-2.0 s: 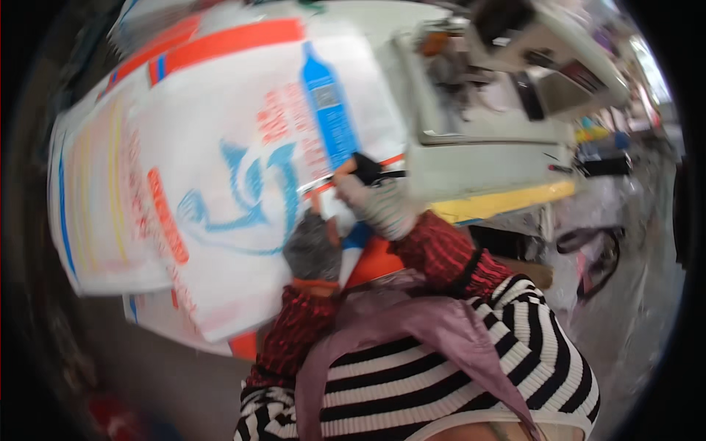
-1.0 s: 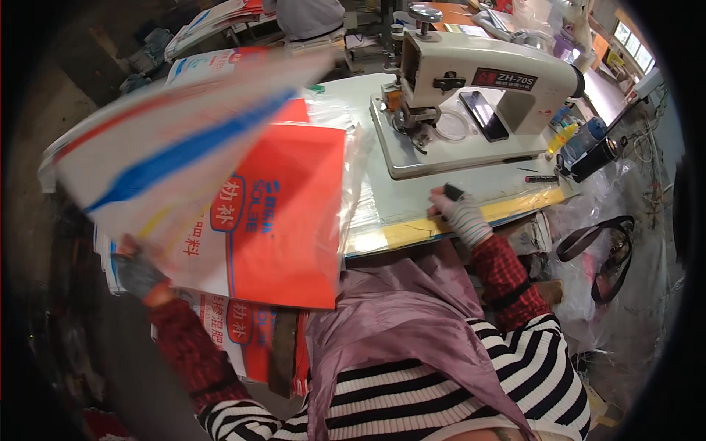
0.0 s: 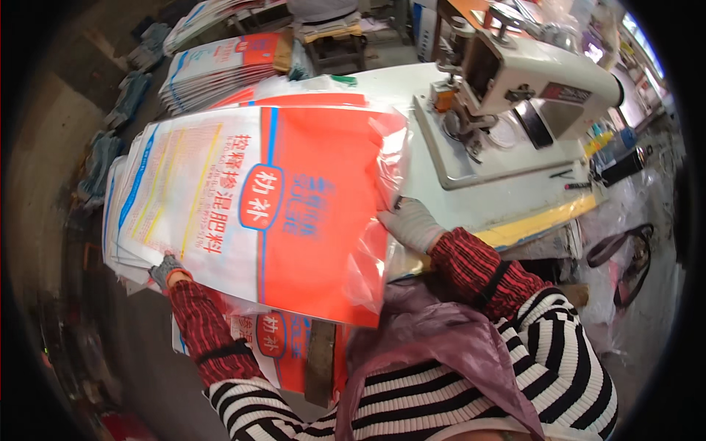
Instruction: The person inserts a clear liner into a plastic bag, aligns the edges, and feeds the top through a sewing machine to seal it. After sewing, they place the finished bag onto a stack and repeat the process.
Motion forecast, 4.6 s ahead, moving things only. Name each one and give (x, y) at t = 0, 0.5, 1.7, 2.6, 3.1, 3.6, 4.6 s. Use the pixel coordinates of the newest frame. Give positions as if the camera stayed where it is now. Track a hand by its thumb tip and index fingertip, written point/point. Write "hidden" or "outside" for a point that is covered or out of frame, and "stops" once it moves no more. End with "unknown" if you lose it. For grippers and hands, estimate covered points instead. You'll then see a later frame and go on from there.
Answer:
orange and white woven bag with clear liner: (248, 201) (249, 213) (301, 214) (288, 245) (265, 280) (265, 272) (309, 234)
left hand: (166, 251)/(161, 264) (205, 220)/(190, 214) (358, 243)/(344, 255) (278, 358)/(275, 353) (284, 412)/(283, 408) (285, 357)/(269, 345) (134, 115)/(136, 118)
right hand: (385, 227)/(389, 215) (423, 207)/(420, 213) (417, 262)/(412, 242) (411, 229)/(397, 219) (376, 188)/(365, 186) (430, 239)/(417, 232) (434, 290)/(418, 283)

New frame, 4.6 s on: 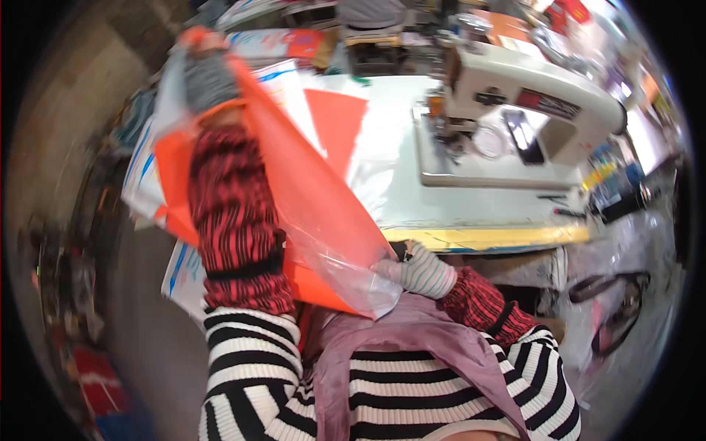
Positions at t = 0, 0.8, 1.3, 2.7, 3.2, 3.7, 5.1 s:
orange and white woven bag with clear liner: (281, 176) (326, 161) (345, 143) (362, 123) (371, 102) (360, 110) (323, 136)
left hand: (183, 68)/(184, 71) (421, 133)/(415, 133) (340, 242)/(337, 238) (160, 248)/(163, 244) (411, 258)/(410, 254) (440, 243)/(430, 237) (403, 220)/(401, 199)
right hand: (390, 271)/(375, 259) (464, 320)/(469, 312) (442, 199)/(443, 192) (432, 186)/(437, 178) (440, 192)/(443, 198) (436, 199)/(436, 198) (423, 242)/(425, 242)

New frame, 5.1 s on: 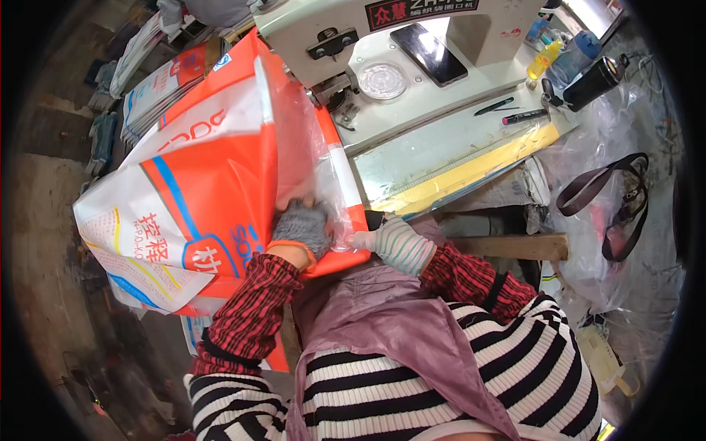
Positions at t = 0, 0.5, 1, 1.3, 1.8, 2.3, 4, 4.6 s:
orange and white woven bag with clear liner: (204, 187) (194, 218) (205, 208) (201, 211) (196, 164) (145, 147) (170, 268) (192, 283)
left hand: (323, 218)/(313, 196) (341, 223)/(340, 199) (358, 206)/(351, 204) (375, 223)/(362, 216) (369, 230)/(366, 229) (323, 207)/(323, 194) (252, 320)/(264, 306) (267, 356)/(269, 354)
right hand: (350, 235)/(361, 225) (361, 246)/(364, 223) (370, 233)/(363, 211) (363, 193)/(364, 203) (360, 189)/(364, 184) (311, 133)/(316, 138) (304, 346)/(287, 334) (309, 194)/(302, 192)

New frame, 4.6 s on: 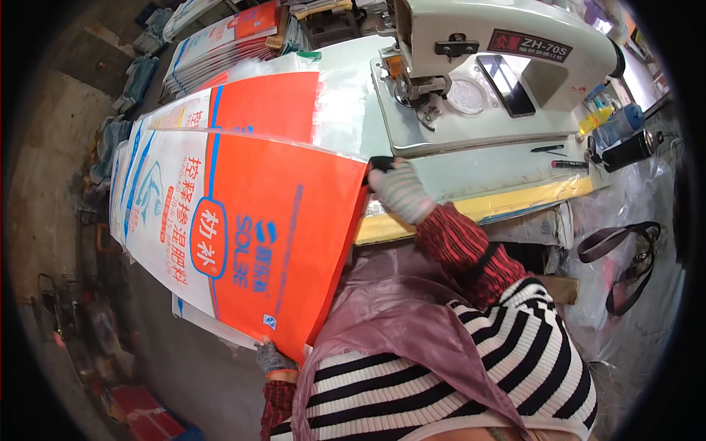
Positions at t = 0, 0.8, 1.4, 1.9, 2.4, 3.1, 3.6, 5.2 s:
orange and white woven bag with clear liner: (226, 232) (194, 264) (228, 346) (227, 312) (188, 302) stops
orange and white woven bag with clear liner: (237, 108) (237, 108) (237, 108) (237, 108) (210, 165) (209, 163) (211, 201) (201, 249)
left hand: (265, 334)/(264, 332) (276, 340)/(279, 334) (307, 392)/(309, 393) (293, 363)/(288, 364) (312, 153)/(295, 154) (211, 163)/(216, 170) (235, 277)/(230, 275) (290, 295)/(282, 282)
right hand: (370, 177)/(362, 174) (359, 212)/(377, 188) (313, 292)/(313, 287) (319, 257)/(324, 248) (349, 276)/(346, 270) (340, 167)/(343, 176) (300, 204)/(298, 201) (267, 201)/(268, 197)

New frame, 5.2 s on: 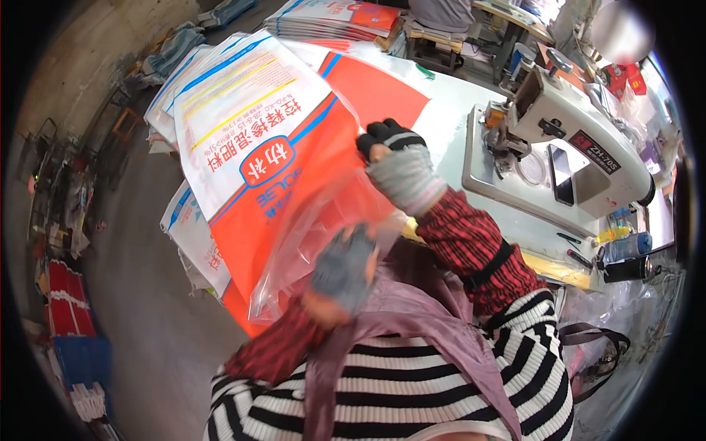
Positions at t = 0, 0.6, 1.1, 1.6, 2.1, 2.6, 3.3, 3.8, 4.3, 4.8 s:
orange and white woven bag with clear liner: (268, 163) (268, 147) (276, 147) (375, 134) (367, 135) (379, 124) (386, 115) (401, 126) (397, 129) (413, 130)
left hand: (342, 245)/(341, 230) (203, 258)/(202, 238) (148, 238)/(158, 232) (399, 37)/(394, 26) (464, 150)/(463, 145) (339, 209)/(342, 207) (412, 231)/(423, 221) (449, 285)/(445, 282) (446, 265)/(447, 258) (446, 281)/(435, 277)
right hand: (378, 153)/(379, 151) (407, 207)/(396, 187) (421, 223)/(412, 207) (427, 266)/(431, 257) (449, 327)/(450, 318) (471, 210)/(472, 202) (472, 213)/(471, 211) (463, 211)/(461, 211) (470, 201)/(471, 203) (471, 199)/(469, 200)

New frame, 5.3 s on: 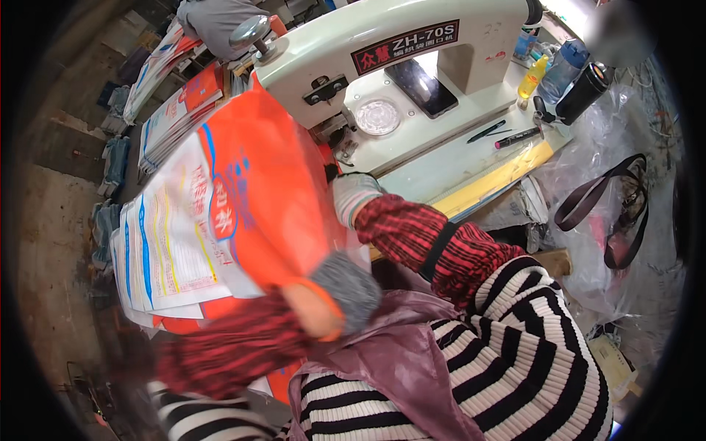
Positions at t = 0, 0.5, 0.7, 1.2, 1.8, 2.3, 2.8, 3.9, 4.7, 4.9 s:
orange and white woven bag with clear liner: (232, 204) (219, 181) (218, 216) (212, 220) (217, 229) (220, 216) (209, 186) (153, 228) (199, 248) (205, 243)
left hand: (364, 299)/(359, 292) (310, 267)/(310, 257) (374, 288)/(367, 281) (319, 215)/(316, 202) (349, 231)/(343, 224) (371, 281)/(362, 268) (336, 220)/(337, 210) (76, 274)/(67, 270) (185, 308)/(179, 306) (212, 328)/(229, 315)
right hand: (339, 200)/(342, 189) (357, 236)/(361, 233) (343, 209)/(350, 207) (364, 270)/(344, 256) (358, 257)/(379, 235) (358, 239)/(365, 235) (338, 199)/(351, 214) (318, 148)/(313, 139) (304, 342)/(306, 332) (268, 369)/(258, 350)

